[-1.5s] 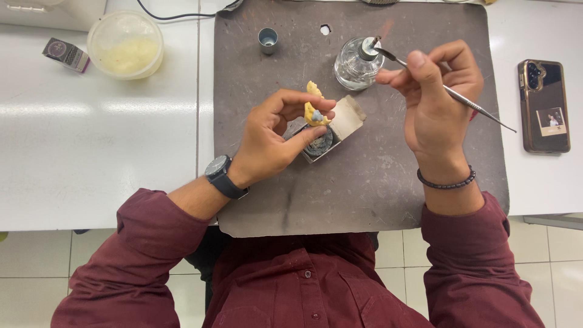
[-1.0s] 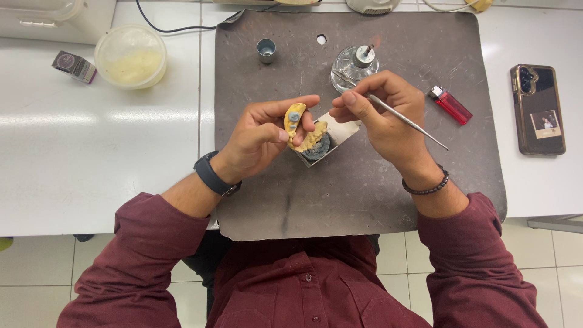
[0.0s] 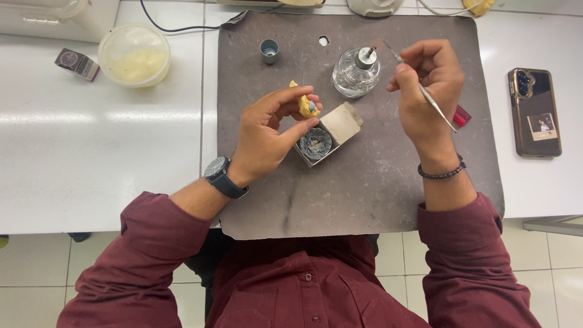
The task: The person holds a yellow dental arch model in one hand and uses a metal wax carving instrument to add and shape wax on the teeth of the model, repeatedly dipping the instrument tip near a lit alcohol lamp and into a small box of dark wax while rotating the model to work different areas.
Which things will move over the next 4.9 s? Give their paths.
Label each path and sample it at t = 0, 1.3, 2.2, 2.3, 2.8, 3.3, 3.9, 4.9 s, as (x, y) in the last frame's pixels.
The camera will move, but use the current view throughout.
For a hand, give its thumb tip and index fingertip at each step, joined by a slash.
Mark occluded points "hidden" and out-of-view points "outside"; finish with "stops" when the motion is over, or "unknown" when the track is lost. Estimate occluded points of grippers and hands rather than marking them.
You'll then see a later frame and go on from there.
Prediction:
yellow dental arch model: (306, 104) (308, 102) (300, 92) (302, 92) (313, 102) stops
metal wax carving instrument: (420, 87) (408, 87) (366, 147) (366, 146) (399, 125) (402, 131) stops
left hand: (313, 122)/(312, 86) (314, 126)/(316, 93) (305, 116)/(308, 85) (307, 116)/(308, 85) (312, 131)/(306, 110) (311, 131)/(307, 118) stops
right hand: (407, 61)/(405, 56) (387, 65)/(393, 62) (334, 144)/(345, 143) (336, 142)/(348, 141) (364, 117)/(378, 116) (359, 118)/(377, 122) (356, 120)/(372, 127) (356, 121)/(371, 127)

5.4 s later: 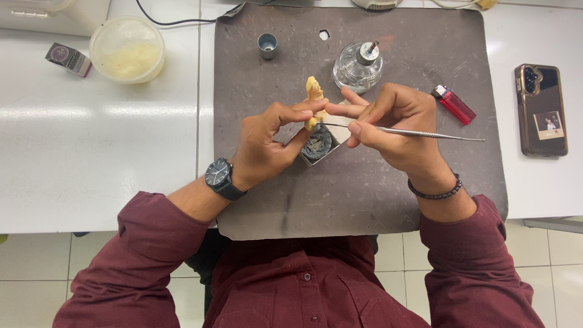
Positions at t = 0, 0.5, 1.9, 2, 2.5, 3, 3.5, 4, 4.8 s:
yellow dental arch model: (315, 101) (315, 103) (317, 112) (317, 112) (315, 107) (311, 102) (305, 97) (288, 87) (292, 92)
metal wax carving instrument: (403, 132) (437, 98) (415, 89) (416, 88) (415, 87) (416, 87) (416, 86) (375, 144) (371, 146)
left hand: (312, 129)/(308, 115) (313, 128)/(304, 105) (304, 127)/(308, 95) (304, 128)/(309, 98) (312, 128)/(311, 97) (313, 125)/(309, 98) (311, 122)/(307, 104) (302, 110)/(290, 89) (306, 117)/(295, 96)
right hand: (358, 120)/(374, 126) (401, 73)/(414, 81) (389, 62)/(401, 66) (390, 61)/(402, 63) (390, 59)/(402, 61) (391, 61)/(401, 63) (391, 61)/(401, 62) (339, 141)/(353, 141) (337, 139)/(350, 140)

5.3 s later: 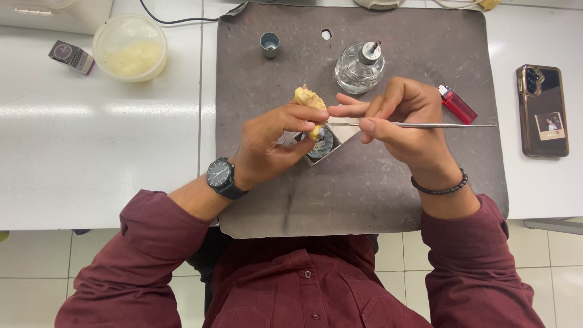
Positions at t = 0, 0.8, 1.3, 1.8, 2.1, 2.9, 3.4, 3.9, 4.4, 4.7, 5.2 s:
yellow dental arch model: (311, 108) (310, 108) (310, 109) (309, 108) (310, 109) (310, 110) (316, 117) (325, 115) (327, 104) stops
metal wax carving instrument: (412, 126) (406, 131) (405, 131) (405, 129) (406, 129) (430, 113) (375, 108) (383, 105) (387, 100) stops
left hand: (317, 139)/(311, 125) (316, 140)/(310, 132) (316, 140)/(310, 132) (315, 139)/(308, 131) (315, 139)/(308, 131) (316, 142)/(308, 127) (320, 149)/(309, 134) (321, 149)/(312, 134) (319, 133)/(318, 80) (313, 127)/(318, 82) (300, 113)/(320, 81)
right hand: (364, 119)/(384, 120) (354, 122)/(374, 128) (354, 123)/(372, 128) (354, 120)/(372, 126) (354, 119)/(373, 125) (381, 98)/(393, 102) (345, 101)/(342, 95) (346, 102)/(349, 91) (347, 93)/(355, 81) stops

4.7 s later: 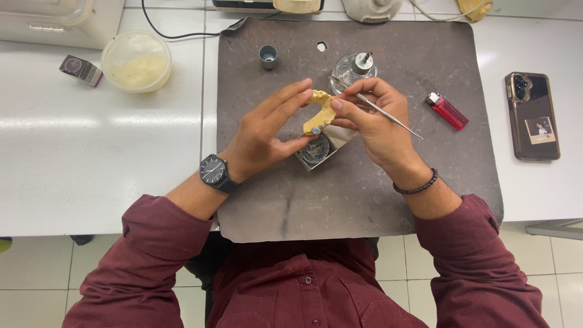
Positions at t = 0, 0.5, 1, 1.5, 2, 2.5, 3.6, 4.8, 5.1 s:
yellow dental arch model: (322, 111) (322, 108) (322, 111) (321, 113) (320, 118) (316, 119) (311, 125) (314, 117) (304, 113)
metal wax carving instrument: (376, 108) (377, 105) (377, 108) (375, 108) (372, 109) (373, 112) (368, 118) (362, 114) (359, 115)
left hand: (310, 134)/(313, 92) (297, 121)/(314, 91) (314, 146)/(309, 80) (314, 144)/(308, 83) (312, 148)/(311, 92) (307, 148)/(311, 90) (297, 149)/(314, 93) (311, 126)/(295, 110) (300, 113)/(300, 101)
right hand: (339, 101)/(346, 90) (339, 98)/(346, 88) (339, 100)/(347, 90) (337, 101)/(344, 91) (335, 105)/(342, 94) (333, 108)/(340, 96) (327, 119)/(336, 105) (325, 114)/(334, 97) (322, 119)/(332, 99)

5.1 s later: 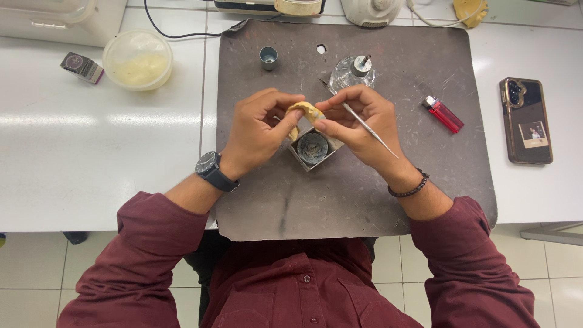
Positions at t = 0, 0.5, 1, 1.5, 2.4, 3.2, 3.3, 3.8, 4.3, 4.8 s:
yellow dental arch model: (304, 114) (304, 108) (304, 108) (304, 108) (300, 110) (303, 112) (303, 112) (303, 112) (302, 107) (299, 103)
metal wax carving instrument: (358, 118) (356, 118) (356, 118) (356, 118) (340, 128) (328, 132) (328, 132) (328, 134) (335, 130) (422, 81)
left hand: (300, 114)/(301, 102) (296, 114)/(287, 108) (295, 114)/(288, 109) (296, 114)/(288, 110) (292, 99)/(301, 87) (294, 102)/(301, 89) (294, 103)/(301, 90) (292, 102)/(300, 90) (290, 100)/(297, 87) (286, 98)/(292, 88)
right hand: (322, 120)/(332, 101) (324, 112)/(333, 96) (324, 113)/(333, 96) (323, 113)/(333, 97) (314, 127)/(314, 108) (309, 132)/(321, 115) (309, 132)/(320, 115) (311, 131)/(321, 116) (321, 124)/(328, 107) (404, 58)/(403, 60)

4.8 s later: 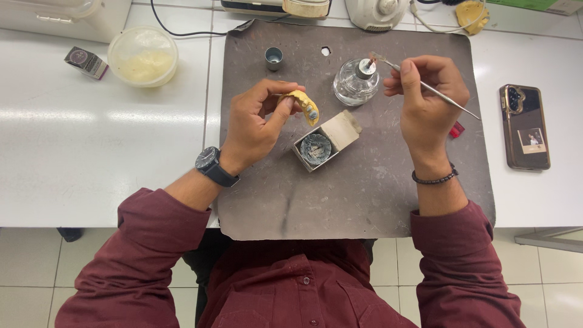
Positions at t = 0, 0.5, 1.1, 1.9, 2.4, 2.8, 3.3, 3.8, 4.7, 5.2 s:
yellow dental arch model: (304, 105) (302, 105) (301, 105) (294, 103) (294, 106) (296, 107) (299, 109) (303, 117) stops
metal wax carving instrument: (426, 87) (424, 85) (423, 85) (399, 108) (374, 137) (365, 143) (399, 127) (391, 136) stops
left hand: (291, 99)/(298, 90) (289, 100)/(292, 92) (289, 100)/(294, 90) (290, 108)/(290, 95) (291, 107)/(291, 97) (293, 109)/(291, 98) (293, 109)/(293, 100) (297, 116)/(300, 109) stops
right hand: (410, 64)/(409, 65) (402, 63)/(411, 68) (401, 62)/(410, 68) (365, 108)/(369, 108) (337, 138)/(351, 140) (332, 143)/(348, 141) (359, 125)/(366, 119) (348, 125)/(362, 128) stops

